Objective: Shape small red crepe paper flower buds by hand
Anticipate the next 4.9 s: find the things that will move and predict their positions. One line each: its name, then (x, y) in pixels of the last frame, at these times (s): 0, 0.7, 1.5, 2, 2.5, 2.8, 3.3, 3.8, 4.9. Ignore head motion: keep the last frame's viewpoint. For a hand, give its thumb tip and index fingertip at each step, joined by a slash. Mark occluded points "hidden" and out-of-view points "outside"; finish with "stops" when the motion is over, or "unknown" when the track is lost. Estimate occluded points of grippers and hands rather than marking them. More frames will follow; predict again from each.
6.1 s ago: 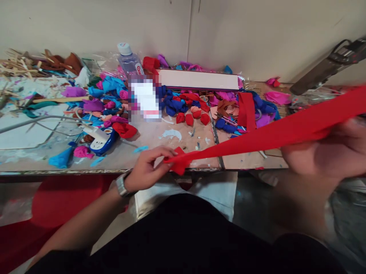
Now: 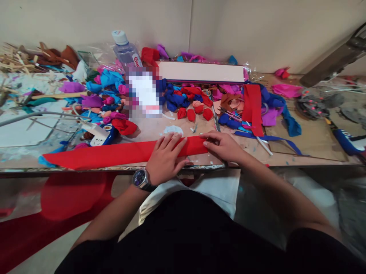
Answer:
long red crepe paper strip: (129, 153) (130, 146) (137, 140) (140, 140) (136, 141) (136, 141) (136, 140) (136, 141) (139, 140)
left hand: (188, 159)/(189, 139) (188, 152)/(187, 135) (203, 148)/(192, 133) (203, 150)/(201, 129) (204, 149)/(201, 130) (203, 149)/(200, 130) (203, 149)/(200, 131) stops
right hand: (204, 143)/(198, 138) (198, 130)/(194, 130) (202, 128)/(199, 123) (201, 126)/(200, 126) (201, 126)/(200, 126) (201, 126)/(200, 127) (205, 124)/(200, 125) (205, 126)/(199, 127) (208, 126)/(201, 127)

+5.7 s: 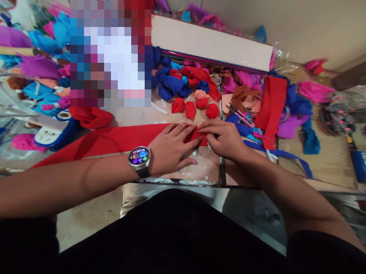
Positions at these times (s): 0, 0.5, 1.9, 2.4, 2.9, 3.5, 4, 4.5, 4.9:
left hand: (198, 161)/(200, 138) (198, 162)/(200, 140) (196, 169)/(202, 139) stops
right hand: (208, 133)/(197, 135) (208, 134)/(196, 136) (209, 135)/(197, 137) (210, 134)/(196, 135) (210, 134)/(197, 135) (210, 134)/(196, 135) (209, 134)/(197, 135) (211, 135)/(206, 141) (210, 136)/(206, 142)

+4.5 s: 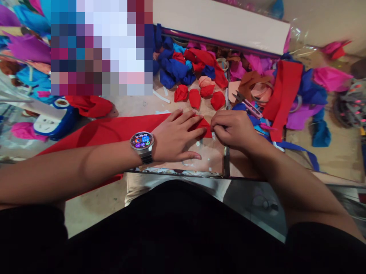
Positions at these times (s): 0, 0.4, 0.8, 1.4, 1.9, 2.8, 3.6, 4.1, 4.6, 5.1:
long red crepe paper strip: (114, 129) (115, 130) (116, 130) (111, 132) (108, 131) (106, 134) (108, 133) stops
left hand: (202, 158)/(206, 131) (201, 159)/(206, 131) (200, 159)/(207, 131) (201, 159)/(207, 130) (202, 154)/(204, 132) (201, 148)/(211, 134) (198, 145)/(211, 132) (198, 130)/(200, 108) (201, 138)/(199, 123) (201, 141)/(201, 128)
right hand: (216, 125)/(211, 132) (215, 126)/(210, 133) (217, 124)/(212, 130) (205, 124)/(204, 119) (204, 125)/(202, 119) (203, 134)/(199, 128) (205, 129)/(202, 112) (207, 128)/(206, 108) (209, 123)/(209, 116) (226, 101)/(218, 100)

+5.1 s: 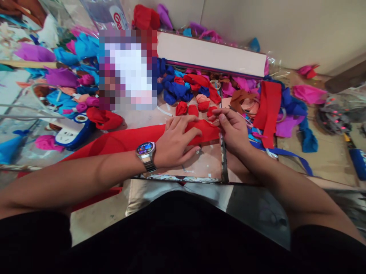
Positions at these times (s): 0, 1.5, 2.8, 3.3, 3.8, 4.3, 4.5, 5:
left hand: (200, 148)/(199, 137) (194, 137)/(195, 134) (198, 153)/(201, 139) (198, 153)/(200, 141) (198, 152)/(200, 141) (197, 152)/(198, 141) stops
right hand: (219, 114)/(212, 114) (202, 136)/(200, 125) (208, 132)/(200, 132) (208, 134)/(199, 135) (206, 136)/(199, 135) stops

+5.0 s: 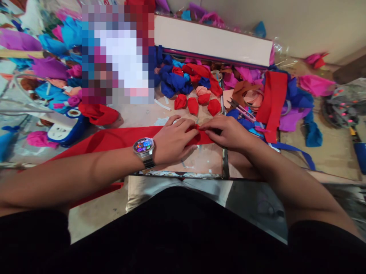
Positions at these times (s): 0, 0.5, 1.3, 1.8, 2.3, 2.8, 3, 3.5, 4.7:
left hand: (196, 145)/(198, 134) (196, 145)/(198, 137) (196, 146)/(198, 137) (196, 146)/(200, 134) (197, 146)/(202, 123) (196, 147)/(202, 129) stops
right hand: (206, 132)/(198, 132) (207, 131)/(199, 128) (206, 133)/(198, 131) (207, 133)/(198, 132) (207, 132)/(198, 131) (208, 133)/(198, 131) (208, 134)/(200, 134) (215, 135)/(208, 140) (214, 134)/(206, 137)

